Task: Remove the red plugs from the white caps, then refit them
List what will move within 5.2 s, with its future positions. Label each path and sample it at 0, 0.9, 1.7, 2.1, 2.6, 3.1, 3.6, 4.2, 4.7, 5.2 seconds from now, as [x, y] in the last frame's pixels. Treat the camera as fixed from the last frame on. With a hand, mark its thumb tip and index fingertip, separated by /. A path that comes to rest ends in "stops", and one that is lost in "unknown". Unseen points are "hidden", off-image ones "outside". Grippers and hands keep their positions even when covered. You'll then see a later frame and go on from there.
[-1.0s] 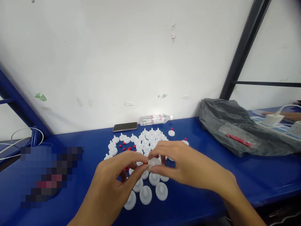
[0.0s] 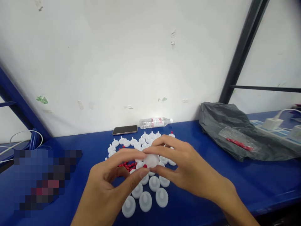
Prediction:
white cap: [151, 160] [159, 151] [198, 153] stops
white cap: [165, 181] [165, 181] [165, 181] [165, 181] [167, 159] [154, 167] [151, 168] [145, 174] [168, 140] [194, 132]
small red plug: [145, 166] [162, 154] [200, 148] stops
small red plug: hidden hidden hidden hidden hidden hidden hidden hidden [172, 143] [197, 128]
left hand: [146, 167]/[144, 155] [137, 164]/[137, 145] [119, 172]/[125, 177] [122, 166]/[124, 171] [132, 165]/[135, 165] [142, 170]/[150, 167] [140, 164]/[138, 149] [160, 179]/[153, 183] [129, 160]/[129, 155] [121, 170]/[128, 174]
right hand: [151, 167]/[142, 156] [162, 156]/[156, 145] [199, 151]/[192, 143] [177, 174]/[172, 172] [168, 160]/[167, 159] [148, 180]/[151, 165] [142, 189]/[157, 171] [140, 185]/[143, 177] [168, 145]/[170, 145] [195, 131]/[196, 131]

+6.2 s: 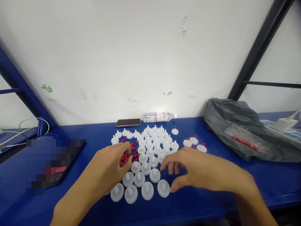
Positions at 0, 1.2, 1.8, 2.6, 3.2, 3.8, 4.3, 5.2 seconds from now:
white cap: [164, 188] [156, 157] [153, 165] [153, 163] [210, 127] [204, 142] [201, 144] [201, 144]
white cap: [175, 154] [175, 154] [175, 154] [175, 154] [175, 154] [175, 154] [175, 154] [169, 146]
left hand: [128, 156]/[127, 160] [148, 160]/[153, 160] [159, 168]/[151, 134] [160, 165]/[159, 145] [123, 158]/[126, 162] [125, 158]/[127, 165] [128, 154]/[128, 156] [137, 152]/[139, 151]
right hand: [170, 186]/[163, 173] [158, 168]/[142, 141] [154, 174]/[143, 151] [148, 175]/[144, 168] [207, 125]/[205, 126] [202, 138]/[201, 143] [202, 132]/[203, 140] [173, 146]/[174, 147]

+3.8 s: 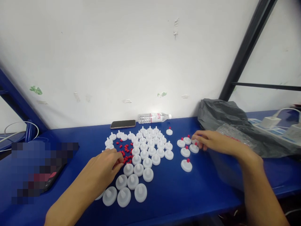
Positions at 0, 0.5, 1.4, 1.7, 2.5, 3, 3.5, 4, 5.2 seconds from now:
white cap: [169, 154] [169, 154] [162, 147] [150, 157] [150, 157] [145, 161] [145, 157] [197, 129] [198, 142]
small red plug: hidden hidden hidden [141, 153] [144, 157] [146, 165] [152, 160] [198, 124] [200, 138]
left hand: [119, 161]/[120, 167] [121, 156]/[121, 158] [129, 154]/[132, 153] [137, 157]/[141, 154] [144, 158]/[145, 153] [152, 169]/[156, 163] [150, 160]/[151, 154] [116, 159]/[121, 160] [125, 154]/[129, 154]
right hand: [195, 138]/[194, 143] [195, 132]/[196, 140] [165, 147]/[166, 148] [146, 165]/[143, 148] [143, 173]/[141, 152] [145, 164]/[138, 164] [150, 160]/[147, 160] [197, 126]/[197, 127] [159, 157]/[156, 157]

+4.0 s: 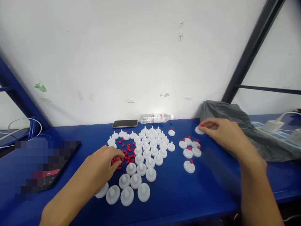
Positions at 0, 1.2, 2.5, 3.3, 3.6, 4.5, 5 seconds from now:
white cap: [200, 130] [201, 144] stops
white cap: [159, 160] [159, 162] [154, 154] [147, 159] [146, 162] [156, 145] [181, 122]
small red plug: [202, 125] [203, 139] stops
small red plug: hidden hidden hidden [144, 165] [146, 166] [162, 145] [183, 117]
left hand: [119, 158]/[123, 159] [128, 153]/[131, 154] [144, 159]/[153, 155] [148, 162]/[144, 139] [158, 168]/[160, 163] [128, 150]/[132, 126] [118, 147]/[114, 124]
right hand: [200, 128]/[200, 128] [161, 158]/[158, 158] [146, 159]/[143, 145] [145, 162]/[133, 147] [142, 167]/[132, 153] [157, 147]/[154, 146] [178, 119]/[179, 120]

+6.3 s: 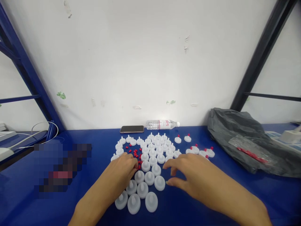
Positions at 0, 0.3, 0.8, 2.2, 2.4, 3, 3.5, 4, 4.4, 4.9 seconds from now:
white cap: [160, 183] [157, 185] [156, 184] [155, 159] [155, 156] [153, 163] [169, 146] [200, 142] [199, 143] [198, 144]
small red plug: hidden hidden hidden [149, 157] [150, 156] [151, 168] [171, 143] [202, 137] [201, 139] [200, 140]
left hand: [133, 166]/[136, 172] [131, 164]/[133, 169] [132, 161]/[136, 165] [149, 157]/[152, 158] [150, 156]/[151, 155] [160, 171]/[162, 155] [151, 154]/[151, 150] [142, 158]/[142, 163] [130, 160]/[136, 166] [126, 169]/[132, 173]
right hand: [168, 180]/[164, 173] [161, 181]/[160, 183] [162, 179]/[159, 181] [156, 168]/[147, 153] [157, 161]/[148, 149] [153, 169]/[146, 161] [171, 145]/[169, 145] [201, 139]/[201, 140] [186, 143]/[183, 143] [176, 160]/[170, 158]

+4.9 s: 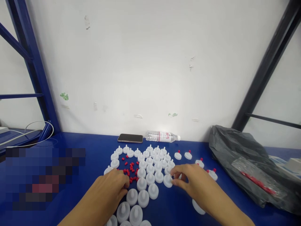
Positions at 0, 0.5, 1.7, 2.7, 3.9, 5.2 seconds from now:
white cap: [168, 181] [168, 182] [154, 185] [155, 190] [223, 193] hidden
small red plug: hidden hidden [149, 178] [164, 198] hidden hidden
left hand: [120, 186]/[126, 191] [117, 188]/[124, 196] [147, 180]/[149, 180] [164, 203]/[171, 186] [117, 187]/[121, 191] unknown
right hand: [175, 180]/[170, 177] [171, 176]/[170, 179] [147, 196]/[146, 172] [147, 202]/[148, 193] [223, 186]/[226, 189] [182, 166]/[178, 164]

